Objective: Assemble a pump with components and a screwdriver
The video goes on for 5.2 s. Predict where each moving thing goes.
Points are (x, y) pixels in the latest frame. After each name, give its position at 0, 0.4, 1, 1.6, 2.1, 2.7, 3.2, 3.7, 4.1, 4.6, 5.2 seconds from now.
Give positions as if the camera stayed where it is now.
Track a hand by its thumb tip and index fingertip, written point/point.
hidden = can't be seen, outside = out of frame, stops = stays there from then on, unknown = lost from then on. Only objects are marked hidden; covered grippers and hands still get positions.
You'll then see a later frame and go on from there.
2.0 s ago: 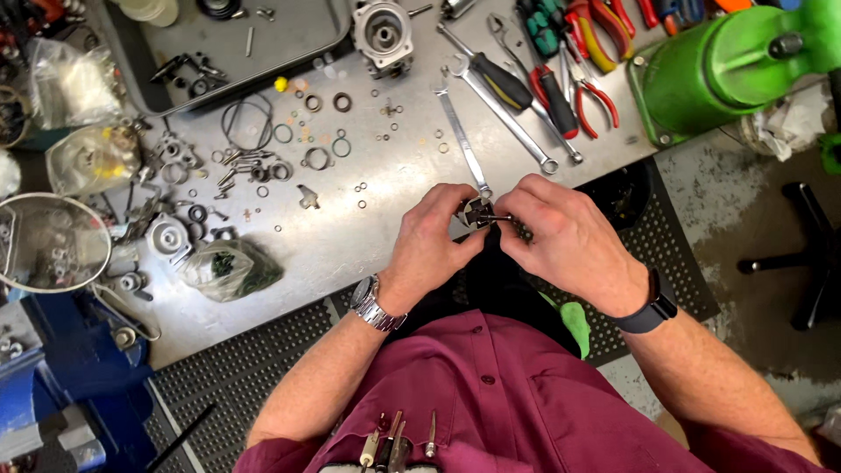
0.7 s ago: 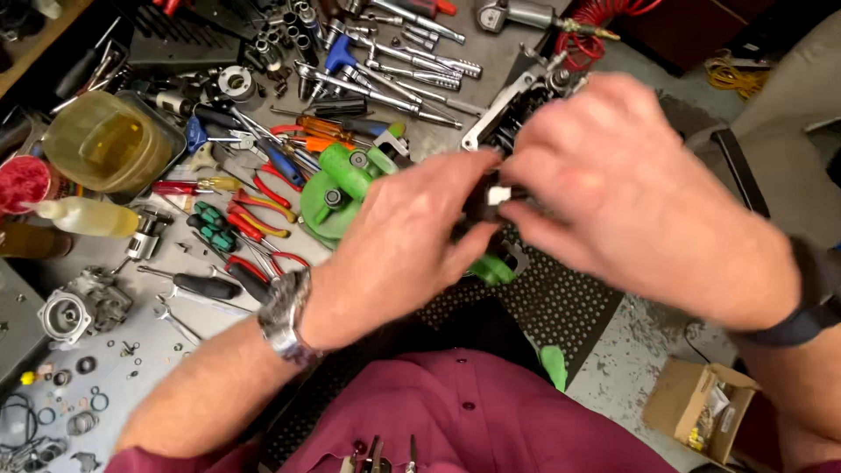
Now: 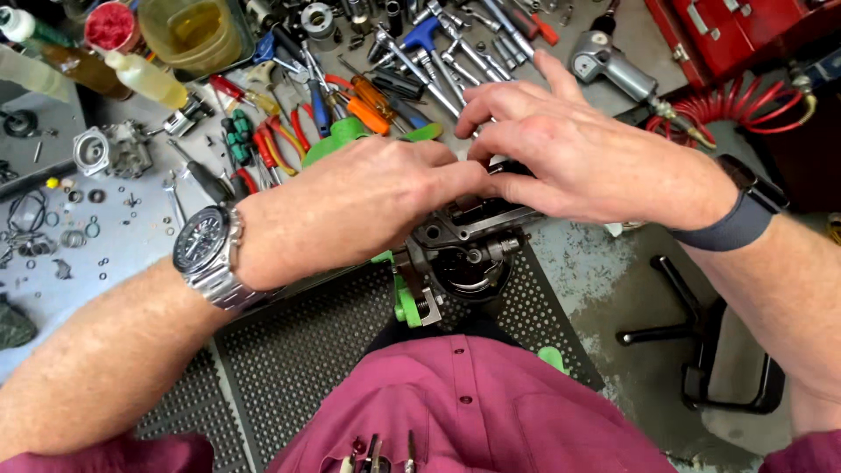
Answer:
geared metal flyweight assembly: (499, 177) (489, 188) (476, 202) (472, 201) (462, 199) (458, 200) (460, 201) (458, 200) (457, 200) (484, 199) (492, 199)
thin threaded steel shaft: hidden hidden hidden hidden (388, 228) (394, 224) (398, 225) (401, 227) (398, 226) (412, 225) (412, 225)
left hand: (416, 196)/(479, 186) (447, 189)/(492, 188) (451, 187)/(474, 194) (441, 185)/(469, 186) (368, 234)/(365, 260) (388, 232)/(366, 243) (388, 228)/(370, 240) (392, 231)/(373, 239) (380, 231)/(360, 221) (328, 398)/(335, 385) (234, 196)/(236, 209)
right hand: (480, 184)/(485, 171) (495, 181)/(492, 176) (508, 182)/(501, 188) (497, 190)/(490, 190) (484, 198)/(484, 191) (484, 198)/(481, 192) (482, 200)/(483, 191) (481, 199)/(480, 192) (481, 200)/(481, 195) (505, 200)/(495, 185) (511, 203)/(499, 191)

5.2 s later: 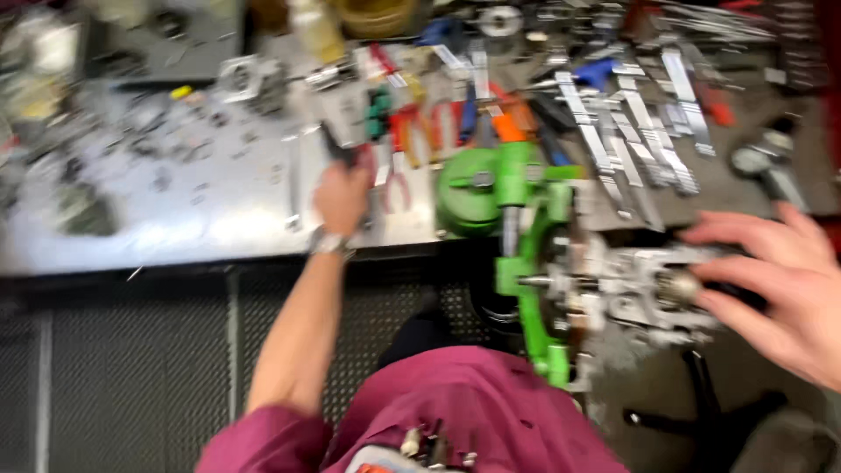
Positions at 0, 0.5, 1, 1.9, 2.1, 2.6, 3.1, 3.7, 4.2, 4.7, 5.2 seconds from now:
black and red screwdriver: (364, 160) (452, 309) (457, 314) (444, 283) (450, 285) (447, 278) (453, 285) stops
left hand: (358, 170)/(350, 182) (428, 318)/(432, 304) (430, 323)/(438, 309) (394, 287)/(401, 246) (397, 293)/(396, 263) (387, 271)/(397, 252) (400, 289)/(407, 258) (404, 303)/(407, 271) (399, 291)/(408, 271) (407, 299)/(413, 270) (401, 274)/(411, 257)
right hand: (703, 302)/(692, 284) (712, 305)/(708, 296) (715, 306)/(704, 291) (706, 310)/(699, 300) (708, 307)/(699, 296) (714, 308)/(709, 303) (713, 309)/(711, 306) (714, 310)/(715, 308) (714, 307)/(713, 305) stops

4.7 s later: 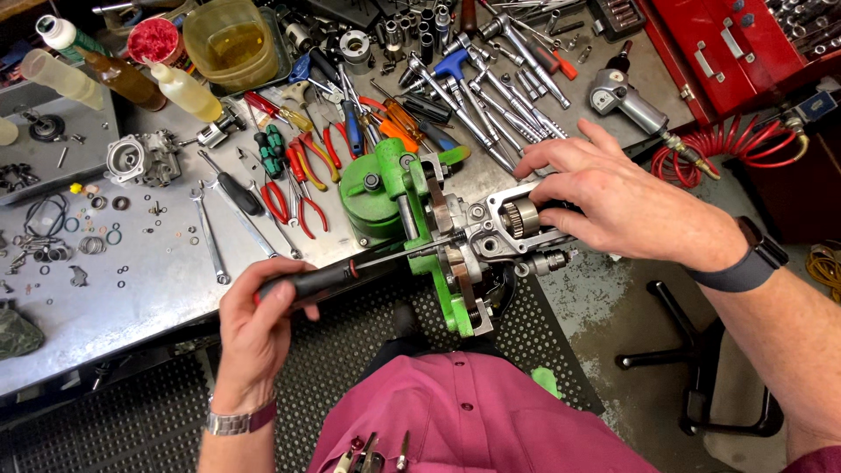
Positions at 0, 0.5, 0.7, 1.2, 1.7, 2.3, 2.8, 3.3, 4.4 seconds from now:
left hand: (294, 295)/(298, 269) (289, 277)/(299, 261) (294, 278)/(300, 247) (303, 298)/(301, 273) (292, 290)/(301, 267) (295, 290)/(308, 268) (302, 285)/(304, 260) (315, 308)/(320, 273) (335, 283)/(328, 262)

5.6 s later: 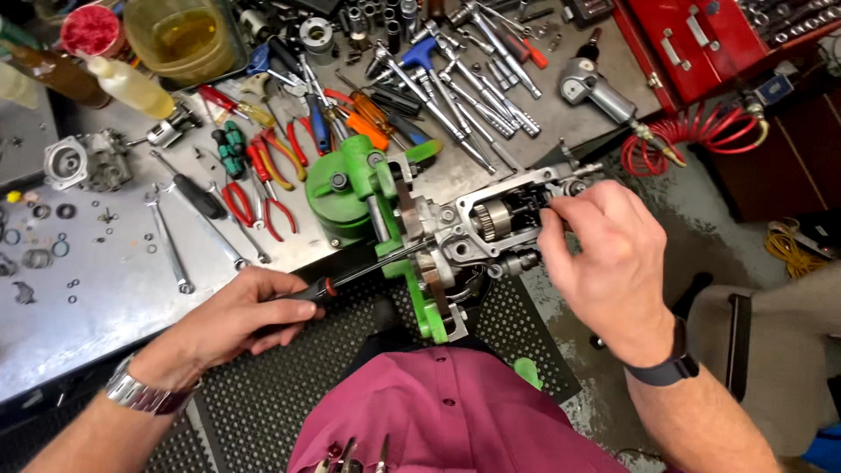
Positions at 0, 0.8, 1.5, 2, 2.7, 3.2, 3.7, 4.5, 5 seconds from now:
black and red screwdriver: (321, 289) (313, 279) (320, 277) (314, 279) (315, 294) (313, 287) (310, 290) (316, 289) (307, 279)
left hand: (316, 310)/(316, 329) (304, 301)/(314, 273) (309, 309)/(297, 296) (305, 309)/(294, 285) (309, 321)/(296, 323) (298, 310)/(287, 295) (302, 315)/(292, 318) (306, 317)/(309, 307) (294, 302)/(286, 272)

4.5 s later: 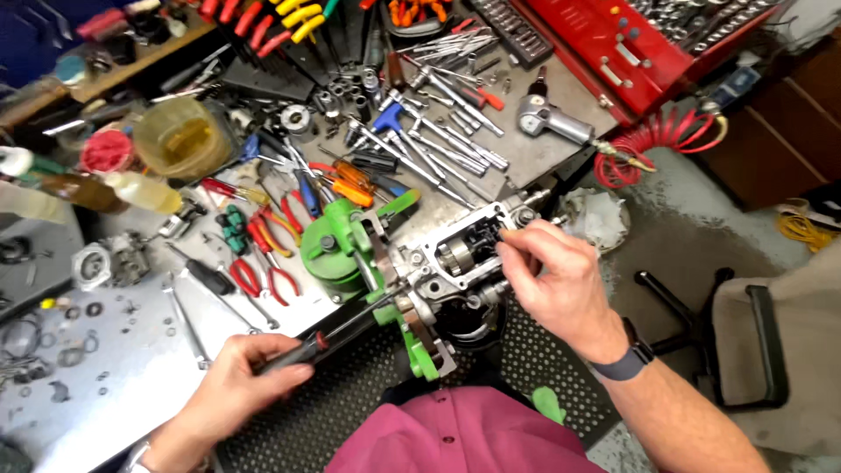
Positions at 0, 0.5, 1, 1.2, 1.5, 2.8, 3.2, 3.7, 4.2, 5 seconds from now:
black and red screwdriver: (313, 346) (302, 337) (308, 345) (303, 345) (306, 342) (311, 342) (309, 344) (299, 340) (247, 383) (207, 324)
left hand: (306, 373)/(309, 363) (293, 361)/(282, 333) (304, 363)/(308, 361) (299, 367)/(290, 348) (301, 363)/(283, 359) (307, 354)/(294, 384) (307, 361)/(304, 373) (291, 346)/(288, 377) (239, 387)/(247, 391) (143, 343)/(138, 336)
right hand: (501, 246)/(499, 244) (505, 246)/(502, 244) (503, 245)/(502, 243) (501, 245)/(498, 243) (496, 249)/(494, 245) (495, 248)/(493, 244) (497, 248)/(496, 247) (492, 246)/(484, 242) (355, 411)/(344, 406) (143, 334)/(137, 330)

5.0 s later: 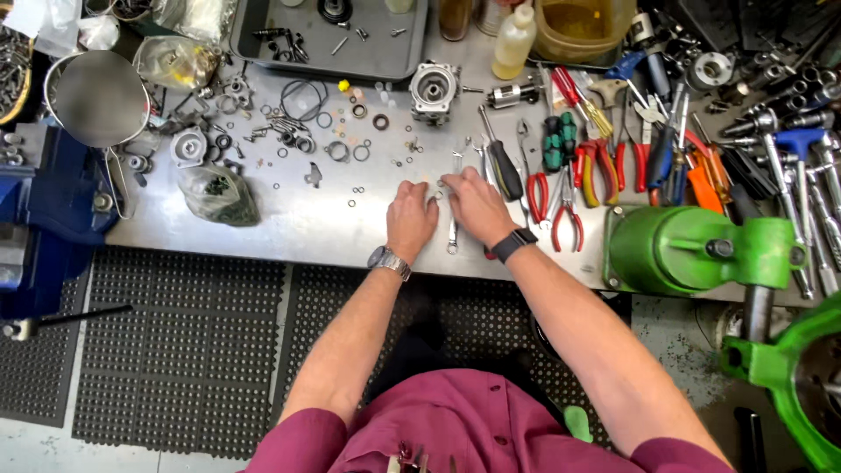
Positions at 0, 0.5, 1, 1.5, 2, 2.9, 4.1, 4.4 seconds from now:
small metal nut: hidden (461, 165) (800, 404) outside outside outside outside outside
small metal washer: (438, 194) (537, 226) (831, 321) outside outside hidden hidden hidden
left hand: (434, 200)/(428, 187) (447, 194)/(444, 193) (800, 326)/(801, 320) outside outside outside outside outside
right hand: (454, 197)/(444, 187) (459, 175)/(465, 169) (794, 404)/(816, 401) outside outside outside outside outside

